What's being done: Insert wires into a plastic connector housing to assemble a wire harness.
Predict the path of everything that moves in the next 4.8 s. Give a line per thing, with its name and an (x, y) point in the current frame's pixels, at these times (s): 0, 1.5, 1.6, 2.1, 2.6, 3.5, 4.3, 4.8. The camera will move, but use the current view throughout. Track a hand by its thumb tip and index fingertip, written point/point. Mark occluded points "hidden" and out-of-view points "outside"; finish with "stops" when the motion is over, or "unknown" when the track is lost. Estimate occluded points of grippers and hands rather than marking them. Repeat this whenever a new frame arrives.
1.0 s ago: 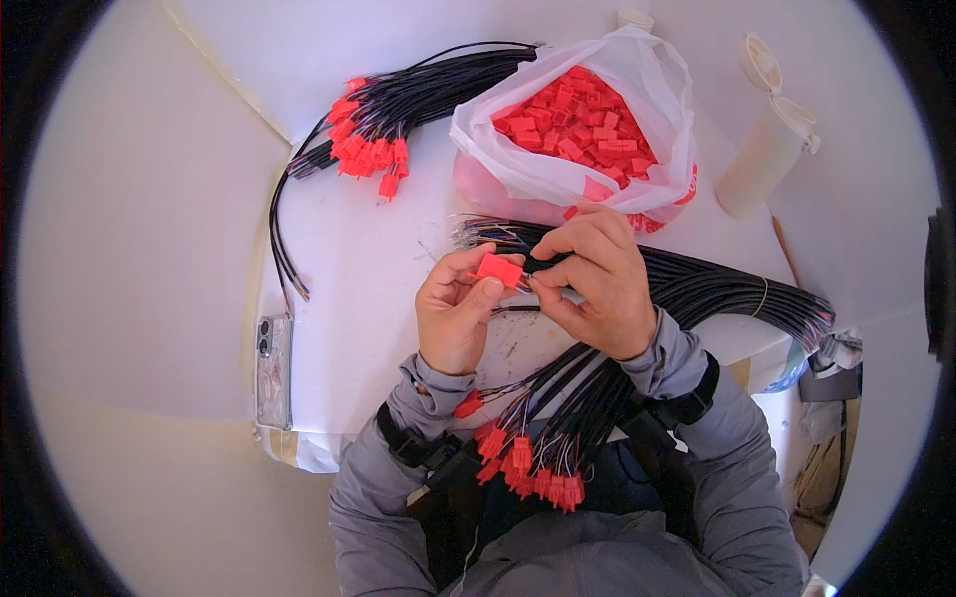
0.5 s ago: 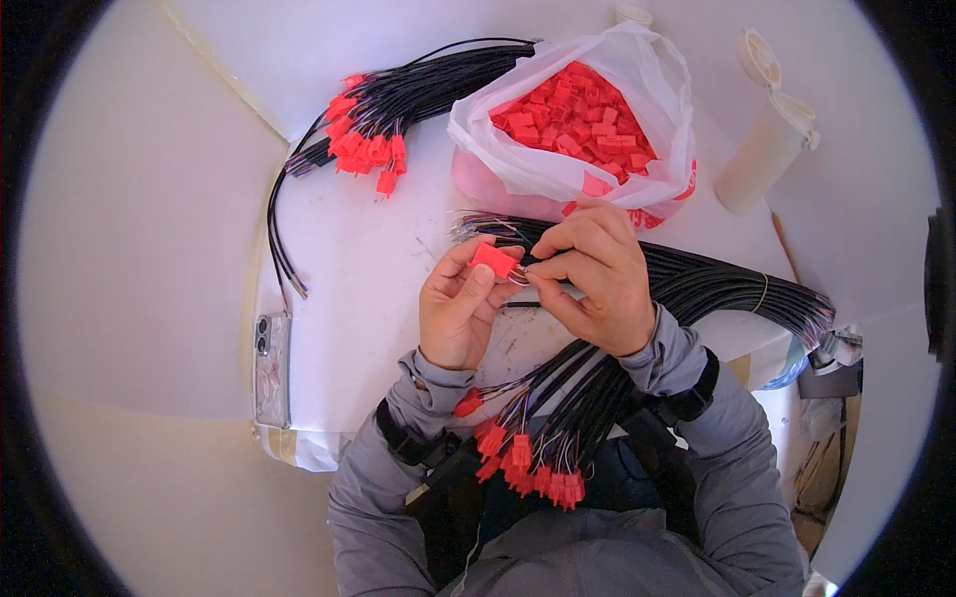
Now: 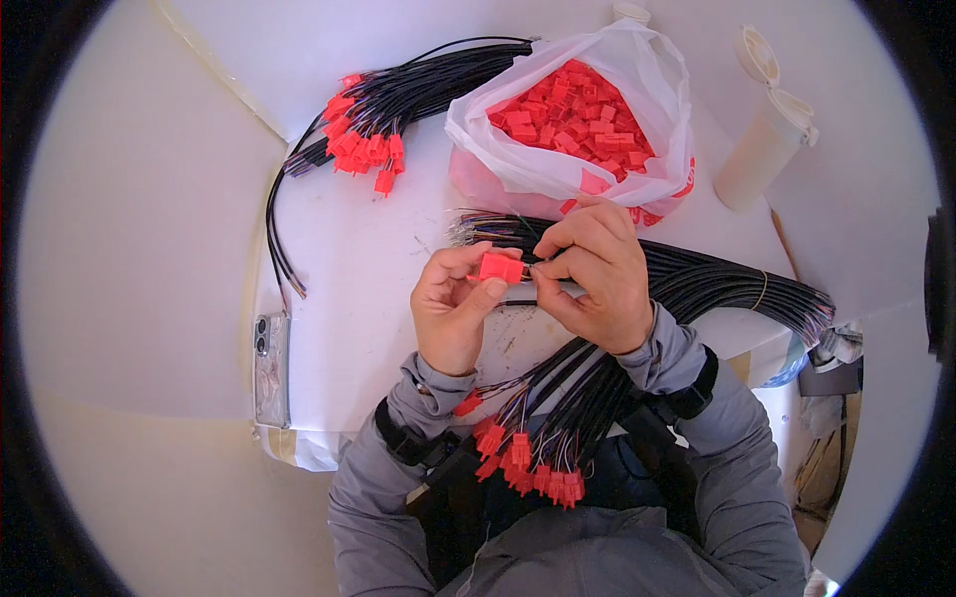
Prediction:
red plastic connector housing: (502, 269) (490, 268) (492, 270) (491, 264) (494, 262) (479, 251) stops
black cable with thin colored wires: (571, 287) (569, 286) (570, 287) (568, 287) (567, 287) (538, 276) stops
left hand: (497, 281)/(483, 247) (472, 259)/(482, 262) (477, 260)/(488, 262) (470, 255)/(488, 251) (489, 260)/(488, 244) (466, 256)/(470, 223) (469, 260)/(469, 229) (473, 260)/(476, 231)
right hand: (548, 273)/(562, 271) (535, 282)/(542, 271) (535, 282)/(542, 272) (541, 285)/(547, 279) (538, 282)/(544, 276) (536, 259)/(547, 264) (533, 270)/(555, 271) (532, 274)/(554, 275)

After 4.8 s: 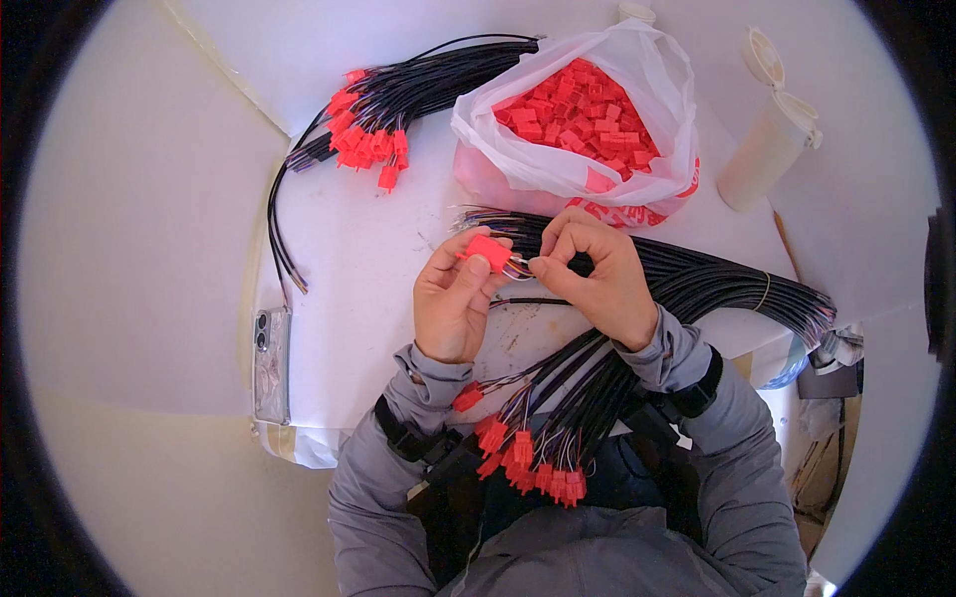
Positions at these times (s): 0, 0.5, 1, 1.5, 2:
red plastic connector housing: (488, 252) (500, 264) (494, 257) (499, 260) (459, 299)
left hand: (477, 256)/(480, 227) (489, 265)/(497, 239) (482, 261)/(486, 231) (489, 263)/(491, 236) (341, 246)/(364, 219)
right hand: (536, 272)/(558, 273) (531, 279)/(547, 274) (538, 273)/(544, 269) (537, 272)/(544, 266) (543, 254)/(529, 260)

